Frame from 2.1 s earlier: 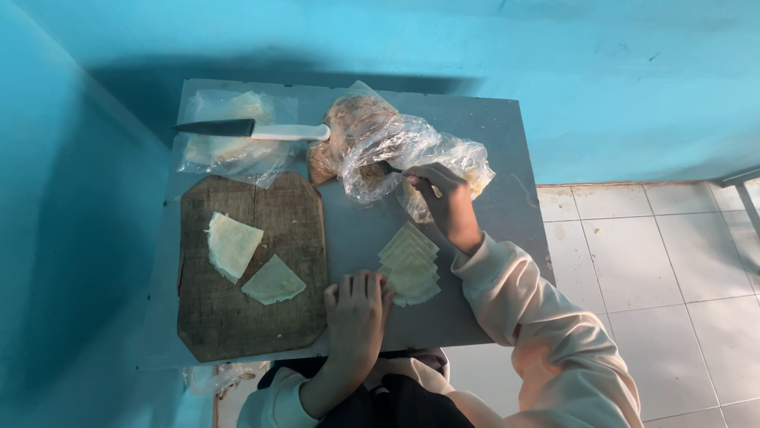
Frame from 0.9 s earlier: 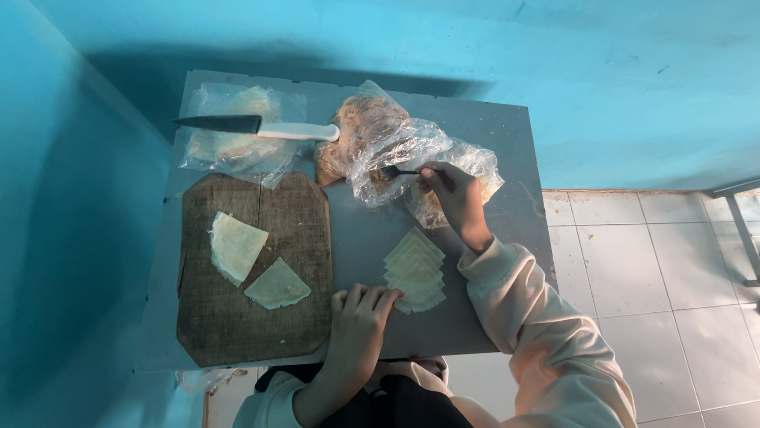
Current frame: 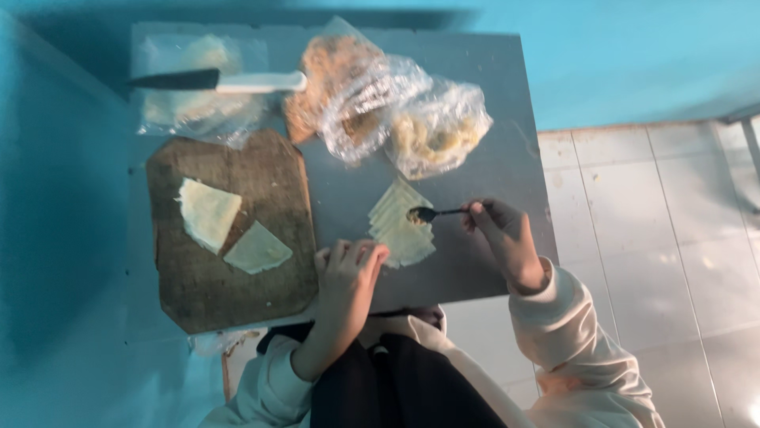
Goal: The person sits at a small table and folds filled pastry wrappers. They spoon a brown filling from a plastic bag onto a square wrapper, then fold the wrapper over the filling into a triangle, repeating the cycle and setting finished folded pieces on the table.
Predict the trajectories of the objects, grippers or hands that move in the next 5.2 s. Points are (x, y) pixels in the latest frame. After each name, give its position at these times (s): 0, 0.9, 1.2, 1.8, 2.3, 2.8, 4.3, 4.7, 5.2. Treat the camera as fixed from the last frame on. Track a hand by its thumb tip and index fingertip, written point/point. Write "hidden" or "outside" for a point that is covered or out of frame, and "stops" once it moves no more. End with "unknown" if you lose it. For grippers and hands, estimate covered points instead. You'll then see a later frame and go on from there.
small black spoon: (442, 213) (435, 243) (446, 248) (440, 257) (440, 260) (431, 268) (398, 123) (374, 114) (376, 109)
pale pastry wrapper: (406, 246) (413, 255) (417, 249) (421, 251) (415, 249) (412, 245) (399, 245) (390, 244) (389, 244)
left hand: (381, 259)/(381, 251) (392, 268)/(392, 255) (399, 260)/(395, 253) (403, 263)/(399, 256) (399, 260)/(394, 255) (396, 260)/(390, 255) (384, 265)/(378, 254) (377, 266)/(371, 254) (377, 266)/(372, 254)
right hand: (474, 208)/(464, 209) (463, 250)/(459, 243) (478, 267)/(474, 256) (468, 278)/(464, 271) (458, 284)/(463, 280) (466, 293)/(453, 287) (414, 134)/(414, 121) (386, 119)/(386, 108) (398, 110)/(397, 101)

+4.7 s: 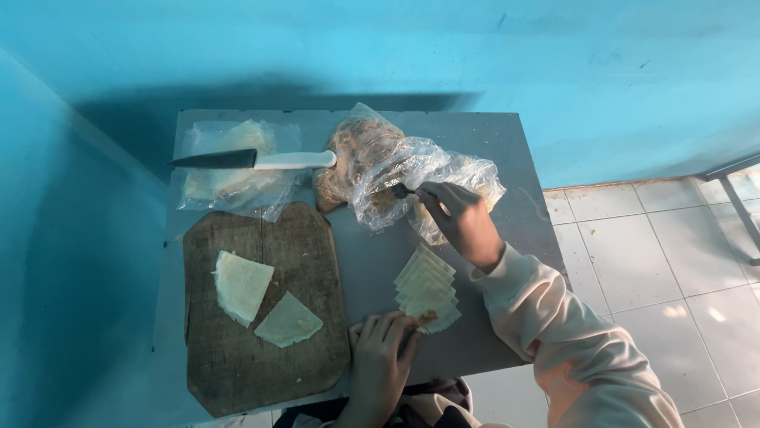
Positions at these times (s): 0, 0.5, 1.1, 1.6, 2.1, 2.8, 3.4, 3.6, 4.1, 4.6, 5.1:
small black spoon: (413, 193) (411, 187) (407, 189) (409, 187) (405, 191) (448, 225) (464, 309) (464, 312) (466, 319) stops
pale pastry wrapper: (432, 315) (430, 315) (430, 314) (432, 316) (432, 317) (438, 318) (452, 324) stops
left hand: (418, 338)/(413, 325) (417, 337)/(412, 325) (417, 335)/(412, 323) (418, 337)/(412, 328) (418, 338)/(413, 329) (420, 338)/(415, 328) (430, 335)/(429, 328) stops
right hand: (425, 197)/(425, 188) (432, 187)/(430, 179) (428, 188)/(424, 182) (432, 187)/(426, 182) (429, 188)/(422, 184) (483, 219)/(470, 219) (500, 317)/(495, 309) (497, 325)/(495, 317) (503, 334)/(500, 328) (498, 337)/(497, 330) (495, 342)/(497, 337)

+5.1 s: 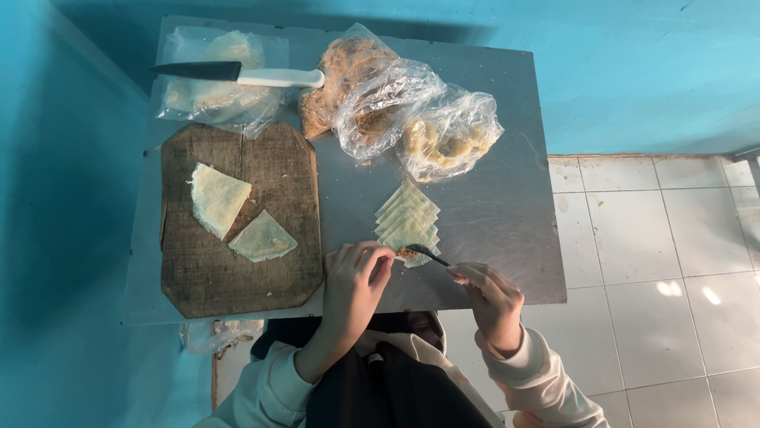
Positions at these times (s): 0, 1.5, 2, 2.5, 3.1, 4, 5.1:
small black spoon: (431, 256) (410, 129) (391, 120) stops
left hand: (390, 261)/(389, 254) (386, 261)/(385, 239) (383, 261)/(385, 237) (396, 261)/(399, 248) (395, 262)/(398, 239) (392, 267)/(397, 248) (387, 273)/(395, 252)
right hand: (458, 275)/(458, 269) (427, 155)/(422, 134) (439, 201)/(437, 186) (435, 259)/(444, 246) (434, 253)/(441, 244) (428, 258)/(438, 247) (414, 258)/(423, 247)

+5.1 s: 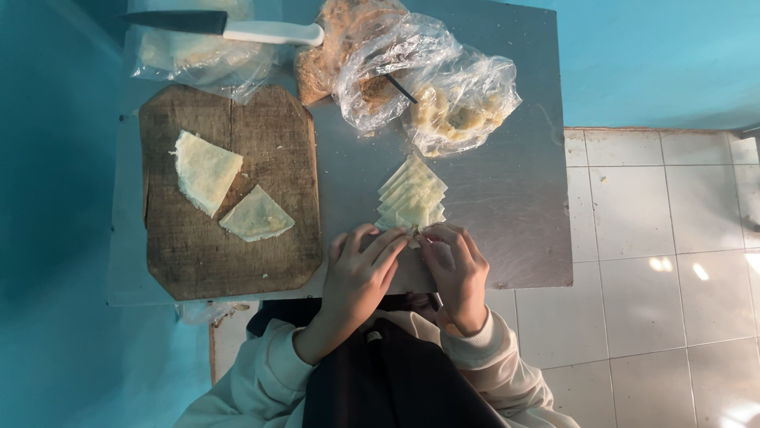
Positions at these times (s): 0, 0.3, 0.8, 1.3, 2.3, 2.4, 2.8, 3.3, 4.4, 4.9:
left hand: (394, 255)/(404, 234) (395, 257)/(405, 233) (397, 256)/(406, 234) (398, 254)/(407, 231) (401, 257)/(406, 238) (406, 255)/(406, 239) (412, 245)/(406, 239) (411, 235)/(405, 234) (401, 244)/(408, 229) (398, 239)/(411, 222)
right hand: (423, 240)/(433, 229) (422, 242)/(429, 231) (423, 241)/(430, 230) (423, 239)/(429, 228) (443, 259)/(428, 240) (440, 255)/(431, 236) (435, 240)/(432, 227) (439, 253)/(429, 232) (435, 242)/(426, 224) (432, 238)/(427, 223)

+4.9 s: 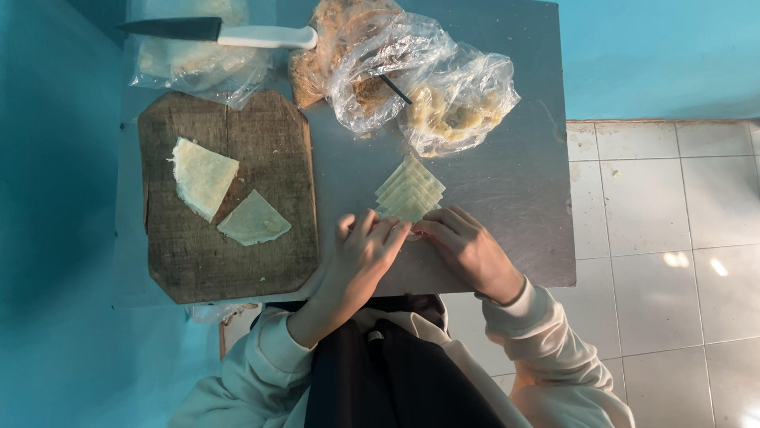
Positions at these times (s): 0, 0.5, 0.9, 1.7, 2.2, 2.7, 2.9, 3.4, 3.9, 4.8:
pale pastry wrapper: (412, 229) (410, 228) (410, 226) (409, 224) (410, 216) (410, 210) (410, 209) (410, 207) (412, 202) (417, 195)
left hand: (392, 240)/(404, 223) (395, 229)/(400, 219) (399, 233)/(399, 222) (401, 232)/(400, 218) (402, 219)/(397, 211) (402, 217)/(398, 202) (401, 216)/(398, 201) (401, 216)/(399, 205) (403, 214)/(403, 198) (407, 209)/(408, 188)
right hand: (426, 239)/(420, 225) (424, 230)/(419, 219) (428, 229)/(418, 218) (424, 230)/(418, 215) (424, 222)/(420, 209) (428, 218)/(419, 205) (423, 220)/(419, 205) (420, 215)/(419, 201) (424, 212)/(418, 197) (427, 205)/(422, 193)

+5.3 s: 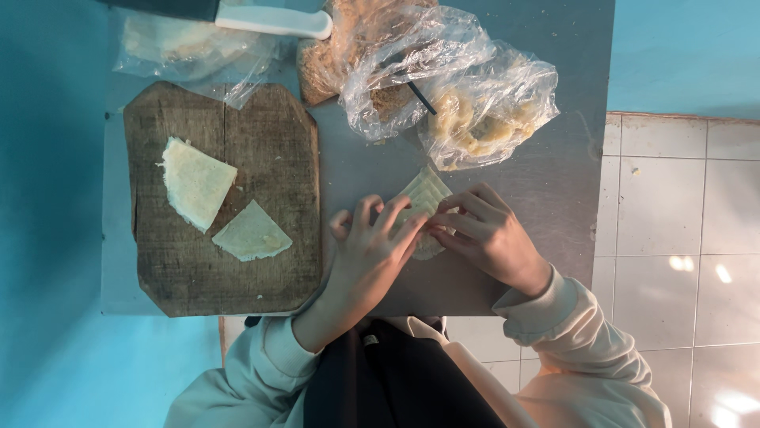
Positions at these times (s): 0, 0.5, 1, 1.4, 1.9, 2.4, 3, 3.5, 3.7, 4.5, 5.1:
pale pastry wrapper: (427, 221) (428, 219) (430, 214) (433, 209) (432, 202) (432, 195) (428, 185) (425, 172) (447, 182) hidden hidden
left hand: (412, 236)/(420, 215) (413, 231)/(418, 213) (408, 228)/(419, 210) (414, 225)/(424, 205) (419, 224)/(422, 196) (420, 225)/(415, 196) (416, 225)/(411, 191) (413, 228)/(406, 195) (410, 228)/(409, 201) (411, 253)/(432, 251) (406, 252)/(427, 253)
right hand: (434, 236)/(433, 222) (440, 233)/(436, 218) (438, 231)/(437, 211) (443, 225)/(439, 207) (448, 222)/(437, 201) (448, 214)/(435, 190) (443, 196)/(439, 171) (444, 183)/(438, 162) (465, 197)/(464, 178) (474, 289)/(463, 281) (479, 243)/(465, 227)

